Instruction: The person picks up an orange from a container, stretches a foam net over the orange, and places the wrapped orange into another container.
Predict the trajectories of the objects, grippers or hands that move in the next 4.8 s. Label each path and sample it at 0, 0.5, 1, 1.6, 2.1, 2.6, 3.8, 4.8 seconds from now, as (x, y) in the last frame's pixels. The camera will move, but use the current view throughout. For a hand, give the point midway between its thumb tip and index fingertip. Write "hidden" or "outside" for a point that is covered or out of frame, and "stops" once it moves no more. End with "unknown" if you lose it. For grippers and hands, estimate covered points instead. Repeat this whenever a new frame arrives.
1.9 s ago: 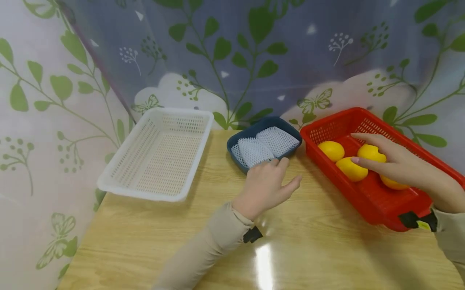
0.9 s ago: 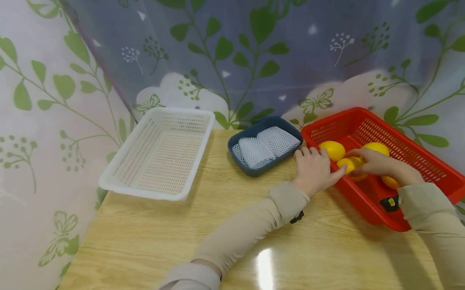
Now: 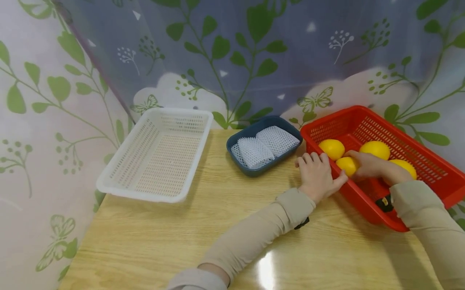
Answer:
orange: (349, 166) (355, 165) (368, 154) (368, 138) (351, 140) (323, 153) (276, 206) (271, 215)
left hand: (326, 166) (329, 164) (323, 164) (313, 181) (290, 205) (279, 215) (274, 212) (274, 211)
right hand: (340, 167) (347, 167) (358, 154) (356, 137) (341, 137) (316, 151) (272, 200) (274, 201)

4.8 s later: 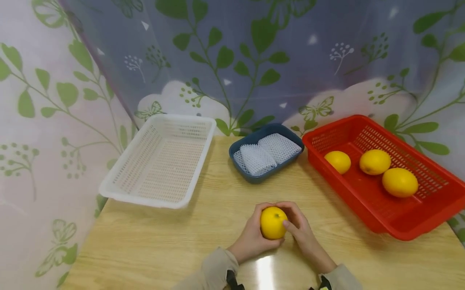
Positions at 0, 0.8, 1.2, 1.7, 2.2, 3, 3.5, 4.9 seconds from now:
white foam net sleeve: (258, 158) (258, 158) (258, 158) (254, 159) (256, 157) (258, 148) (266, 142) (277, 188)
left hand: (276, 219) (276, 218) (276, 219) (277, 219) (276, 219) (277, 219) (278, 217) (259, 191)
right hand: (276, 208) (282, 174) (271, 157) (257, 159) (258, 158) (267, 147) (277, 144) (295, 191)

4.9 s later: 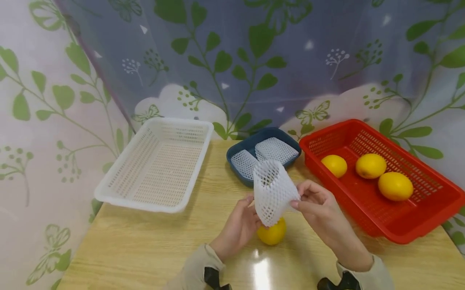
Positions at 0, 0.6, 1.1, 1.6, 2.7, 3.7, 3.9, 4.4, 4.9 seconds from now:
orange: (272, 230) (272, 230) (272, 230) (272, 230) (271, 227) (272, 226) (269, 225) (268, 222) (267, 221)
white foam net sleeve: (274, 192) (280, 194) (282, 213) (284, 220) (271, 226) (273, 226) (271, 226) (269, 223) (269, 222)
left hand: (256, 194) (262, 198) (257, 197) (263, 202) (255, 209) (275, 222) (272, 221) (269, 219) (270, 217)

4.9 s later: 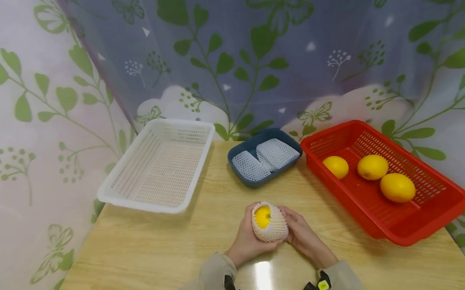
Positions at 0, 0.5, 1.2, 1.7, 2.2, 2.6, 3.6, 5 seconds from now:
orange: (268, 222) (267, 221) (261, 219) (262, 220) (264, 217) (264, 215) (267, 214) (243, 209)
white foam net sleeve: (270, 223) (270, 223) (264, 221) (263, 223) (265, 221) (266, 221) (266, 217) (243, 212)
left hand: (271, 218) (270, 217) (264, 216) (264, 216) (264, 209) (259, 208) (252, 204) (244, 200)
right hand: (276, 208) (275, 208) (276, 206) (273, 212) (273, 210) (275, 208) (280, 211) (267, 191)

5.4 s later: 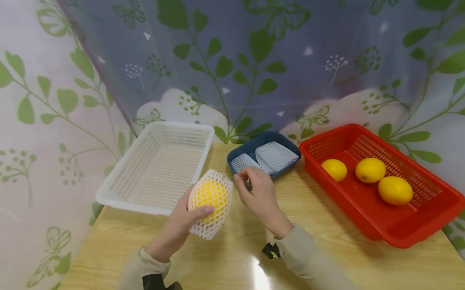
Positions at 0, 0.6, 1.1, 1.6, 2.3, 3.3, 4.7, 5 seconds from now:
orange: (209, 201) (169, 157) (159, 137) (165, 142) (167, 147) (162, 150) stops
white foam net sleeve: (210, 205) (169, 158) (159, 137) (166, 142) (167, 147) (162, 150) stops
left hand: (214, 194) (177, 153) (165, 133) (169, 143) (172, 146) (201, 132) (299, 163) (318, 161)
right hand: (237, 175) (201, 170) (199, 171) (199, 171) (200, 170) (221, 155) (313, 146) (322, 157)

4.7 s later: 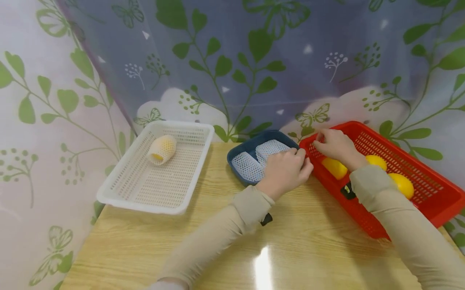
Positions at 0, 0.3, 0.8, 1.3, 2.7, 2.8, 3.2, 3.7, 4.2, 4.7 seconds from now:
orange: (334, 168) (334, 168) (332, 164) (334, 164) (336, 149) (333, 151) (316, 166) (288, 202) (274, 222) (273, 228)
left hand: (298, 161) (318, 159) (327, 171) (327, 172) (291, 199) (289, 205) (281, 224) (273, 220) (274, 217) (276, 223)
right hand: (313, 144) (322, 155) (324, 166) (324, 166) (325, 148) (322, 149) (305, 165) (281, 202) (273, 222) (279, 225)

